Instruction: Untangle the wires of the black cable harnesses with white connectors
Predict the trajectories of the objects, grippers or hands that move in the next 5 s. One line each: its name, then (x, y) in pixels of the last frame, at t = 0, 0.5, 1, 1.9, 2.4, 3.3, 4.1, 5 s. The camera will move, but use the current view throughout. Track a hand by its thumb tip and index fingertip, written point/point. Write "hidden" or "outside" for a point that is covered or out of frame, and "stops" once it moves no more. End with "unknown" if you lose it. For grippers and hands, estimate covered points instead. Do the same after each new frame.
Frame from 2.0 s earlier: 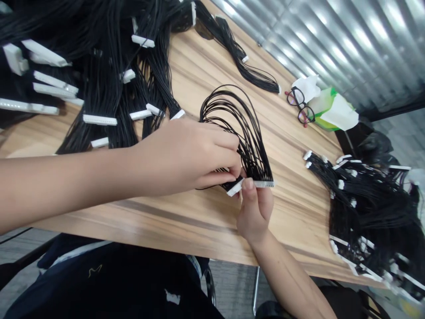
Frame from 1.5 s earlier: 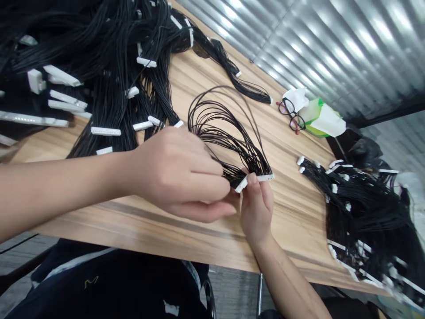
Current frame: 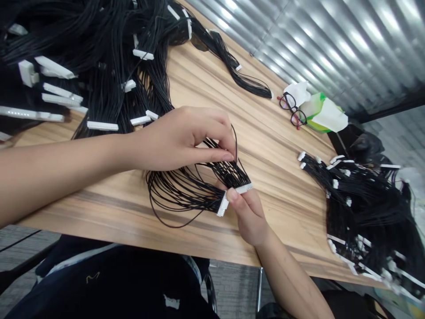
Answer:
black cable harness with white connectors: (193, 177) (191, 182) (194, 184) (240, 137) (231, 131) (221, 141) (200, 175) (185, 188)
left hand: (230, 155)/(228, 163) (232, 163)/(233, 173) (237, 160)/(240, 169) (230, 163)/(234, 165) (229, 169)/(219, 172) (215, 124)/(214, 129) (229, 154)/(236, 167) (226, 175)/(232, 185)
right hand: (227, 187)/(216, 211) (223, 191)/(214, 210) (224, 185)/(213, 208) (257, 175)/(240, 188) unknown

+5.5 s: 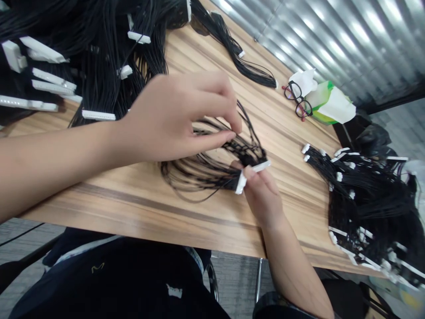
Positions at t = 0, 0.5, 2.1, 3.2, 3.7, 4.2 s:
black cable harness with white connectors: (209, 159) (227, 139) (423, 208) hidden hidden hidden
black cable harness with white connectors: hidden hidden hidden outside hidden (275, 213)
left hand: (237, 131)/(234, 136) (233, 157)/(223, 161) (405, 161)/(397, 147) unknown
right hand: (244, 165)/(234, 182) (241, 164)/(232, 182) outside/(384, 249) unknown

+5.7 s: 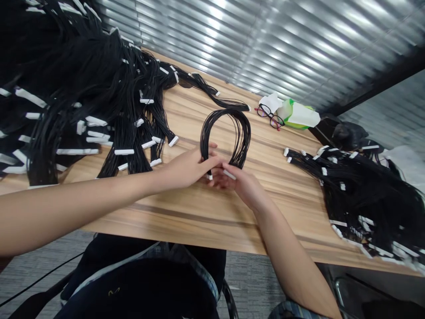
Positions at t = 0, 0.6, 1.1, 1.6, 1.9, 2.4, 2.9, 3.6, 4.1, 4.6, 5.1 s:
black cable harness with white connectors: (226, 135) (233, 137) (217, 144) (220, 124) (222, 124) (235, 144) (229, 160) (200, 130) (201, 130) (210, 124) (214, 125)
left hand: (221, 154)/(219, 158) (231, 148)/(205, 167) (239, 174)/(222, 191) (232, 137)/(222, 161) (223, 138)/(213, 149) (226, 162)/(220, 159) (240, 194)/(240, 200) (230, 148)/(228, 154) (232, 149)/(231, 156) (225, 137)/(229, 150) (230, 134)/(238, 158)
right hand: (217, 162)/(210, 166) (221, 167)/(196, 181) (208, 189)/(196, 208) (213, 162)/(210, 172) (228, 153)/(223, 174) (206, 172)/(206, 186) (189, 201)/(203, 217) (217, 173)/(219, 196) unknown

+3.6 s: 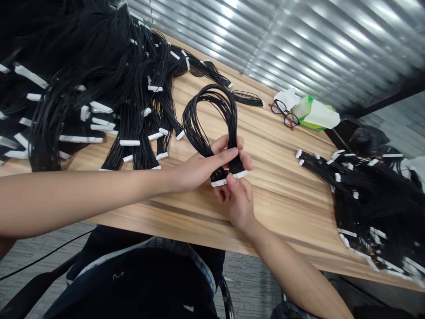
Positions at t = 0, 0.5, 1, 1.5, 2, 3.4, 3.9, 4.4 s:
black cable harness with white connectors: (212, 124) (215, 124) (224, 117) (229, 119) (228, 132) (251, 130) (246, 128) (239, 132)
left hand: (248, 147)/(241, 153) (249, 148)/(245, 155) (240, 134)/(243, 149) (250, 131)/(252, 158) (216, 167)/(213, 164) (212, 173)/(192, 170) (203, 165)/(218, 168) (206, 174)/(218, 180)

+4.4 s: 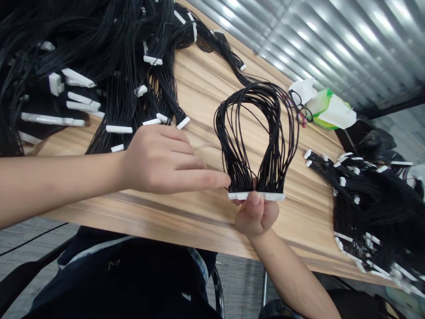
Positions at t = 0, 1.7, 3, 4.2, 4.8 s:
black cable harness with white connectors: (257, 127) (256, 130) (235, 139) (257, 131) (253, 137)
left hand: (213, 177)/(227, 183) (217, 142)/(227, 138) (220, 154)/(226, 162) (214, 172)/(178, 168) (214, 143)/(209, 148)
right hand: (238, 197)/(226, 200) (234, 197)/(225, 199) (244, 188)/(228, 202) (264, 167)/(248, 187) (258, 184)/(244, 182)

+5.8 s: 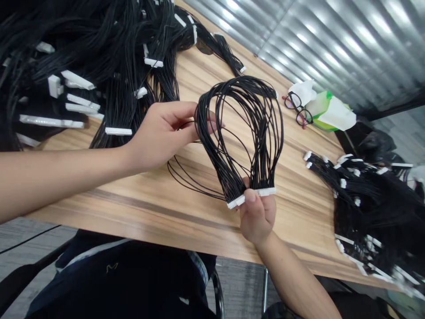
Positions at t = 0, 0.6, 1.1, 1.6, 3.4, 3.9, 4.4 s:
black cable harness with white connectors: (239, 131) (245, 135) (255, 143) (238, 144) (245, 143) (235, 146) (231, 138)
left hand: (224, 126)/(213, 132) (225, 149)/(214, 148) (220, 152)/(222, 135) (217, 173)/(220, 182) (199, 129)/(202, 130) (220, 143)/(231, 147) (214, 118)/(200, 146)
right hand: (245, 191)/(229, 211) (251, 194)/(238, 208) (255, 186)/(240, 201) (239, 188)/(230, 203) (242, 198)/(231, 191) (246, 198)/(229, 212) (248, 182)/(232, 200)

